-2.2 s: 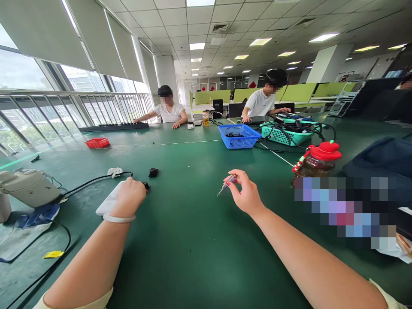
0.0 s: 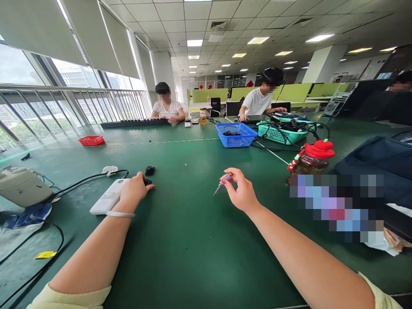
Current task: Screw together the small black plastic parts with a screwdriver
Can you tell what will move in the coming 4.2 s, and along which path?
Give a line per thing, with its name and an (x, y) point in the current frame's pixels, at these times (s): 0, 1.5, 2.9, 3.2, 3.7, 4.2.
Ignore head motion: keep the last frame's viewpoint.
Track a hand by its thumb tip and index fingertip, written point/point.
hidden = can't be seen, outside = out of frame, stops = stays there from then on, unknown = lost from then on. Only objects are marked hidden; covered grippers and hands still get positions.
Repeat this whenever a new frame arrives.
small screwdriver: (223, 182) (223, 184) (208, 216) (205, 209) stops
small black plastic assembly: (147, 182) (204, 191) stops
left hand: (153, 184)/(144, 178) (202, 195)/(211, 181) (201, 195)/(206, 186) stops
right hand: (225, 180)/(225, 173) (222, 186)/(218, 176) (200, 219)/(207, 221) (204, 224)/(201, 223) stops

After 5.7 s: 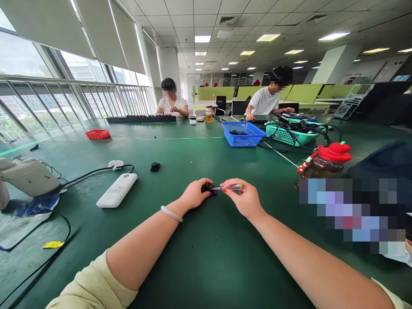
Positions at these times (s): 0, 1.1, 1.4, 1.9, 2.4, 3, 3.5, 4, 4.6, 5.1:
small screwdriver: (228, 187) (237, 180) (232, 180) (231, 177) (224, 181) (220, 179) (240, 174) (230, 176) (232, 177) (230, 179)
small black plastic assembly: (209, 189) (210, 188) (210, 189) (210, 190) (210, 190) (211, 190) (211, 190) (213, 186) (181, 178) (151, 169)
left hand: (210, 193)/(213, 184) (209, 194)/(211, 177) (210, 197)/(213, 177) (210, 197)/(214, 181) (211, 197)/(216, 181) (210, 196)/(216, 182) (203, 185)/(203, 175) (218, 192)/(212, 178) (182, 180)/(181, 177) (154, 171)/(151, 168)
right hand: (224, 188)/(224, 190) (234, 177)/(239, 177) (229, 179)/(233, 174) (228, 175)/(235, 161) (223, 184)/(220, 170) (218, 183)/(216, 171) (239, 173)/(244, 169) (230, 176)/(232, 172) (232, 179)/(234, 173) (230, 180)/(231, 174)

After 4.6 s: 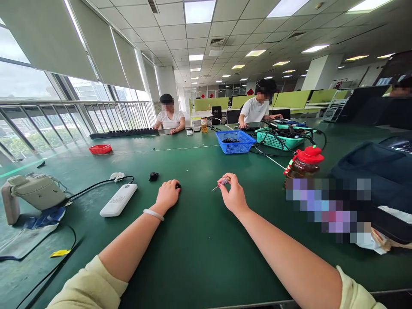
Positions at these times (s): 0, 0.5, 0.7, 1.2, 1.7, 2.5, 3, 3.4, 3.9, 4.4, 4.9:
small black plastic assembly: (178, 186) (150, 179) (145, 177) (146, 186) stops
left hand: (179, 188)/(178, 185) (153, 181)/(151, 178) (147, 176)/(146, 172) (145, 182)/(145, 179) (145, 181)/(146, 176) (139, 182)/(143, 175) (142, 182)/(147, 177) (141, 186)/(148, 179) (143, 183)/(149, 179) (145, 183)/(149, 180) (146, 181)/(150, 178)

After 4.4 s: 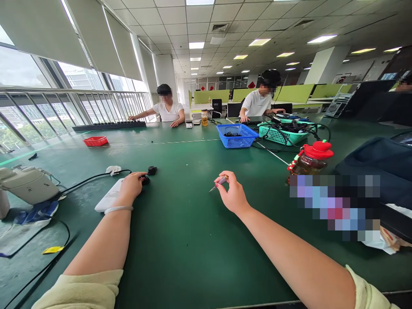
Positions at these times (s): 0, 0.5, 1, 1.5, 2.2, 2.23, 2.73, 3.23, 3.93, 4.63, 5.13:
small screwdriver: (219, 184) (218, 183) (218, 183) (219, 183) (219, 183) (218, 183) (219, 183) (218, 183) (219, 183) (218, 183) (228, 178)
small black plastic assembly: (145, 180) (145, 180) (145, 181) (145, 181) (147, 182) (146, 182) (145, 182) (146, 181) (146, 179) (148, 180) (211, 194)
left hand: (142, 177)/(147, 174) (143, 176)/(147, 172) (140, 172)/(140, 168) (142, 171)/(139, 169) (148, 175)/(142, 177) (149, 175)/(143, 177) (148, 183)/(137, 182) (139, 176)/(137, 177) (145, 178)/(143, 174) (149, 182)/(148, 179) (210, 197)/(214, 191)
right hand: (219, 183)/(219, 177) (218, 184)/(219, 177) (218, 184)/(219, 177) (218, 184)/(219, 177) (218, 184)/(219, 177) (218, 184)/(219, 177) (218, 183)/(218, 177) (217, 184)/(218, 178) (218, 184)/(219, 178) (218, 184)/(218, 177) (228, 176)/(231, 172)

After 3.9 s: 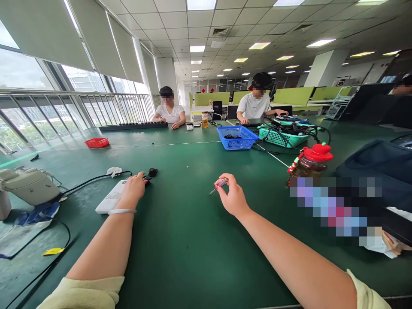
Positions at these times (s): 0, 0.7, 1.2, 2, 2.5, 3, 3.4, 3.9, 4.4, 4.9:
small screwdriver: (220, 185) (218, 185) (229, 180) (212, 203) (203, 213) (222, 187) (200, 217) (224, 185) (222, 190) (218, 183)
small black plastic assembly: (147, 180) (149, 182) (212, 196) (206, 194) stops
left hand: (146, 180)/(144, 175) (149, 183)/(149, 180) (211, 199)/(214, 193) (210, 200)/(215, 194) (206, 197)/(211, 189) (207, 197)/(211, 189) (204, 196)/(210, 188) (206, 197)/(210, 186) (206, 198)/(207, 178) (208, 201)/(210, 180)
right hand: (219, 186)/(219, 180) (218, 186)/(218, 179) (228, 179)/(231, 175) (217, 202)/(207, 208) (206, 209)/(202, 214) (221, 187)/(222, 188) (200, 217)/(198, 221) (221, 183)/(226, 184) (218, 187)/(217, 190) (215, 183)/(218, 175)

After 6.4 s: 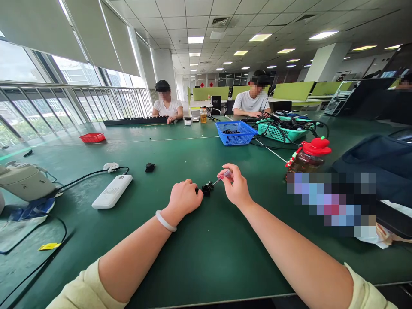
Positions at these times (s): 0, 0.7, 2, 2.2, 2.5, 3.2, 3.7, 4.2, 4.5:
small black plastic assembly: (207, 189) (175, 178) (140, 179) stops
left hand: (199, 190)/(197, 192) (174, 182)/(176, 177) (131, 168)/(135, 164) (132, 172)/(139, 166) (136, 173)/(142, 170) (141, 174)/(144, 171) (142, 172)/(143, 168) (136, 163)/(136, 172) (137, 164)/(139, 169)

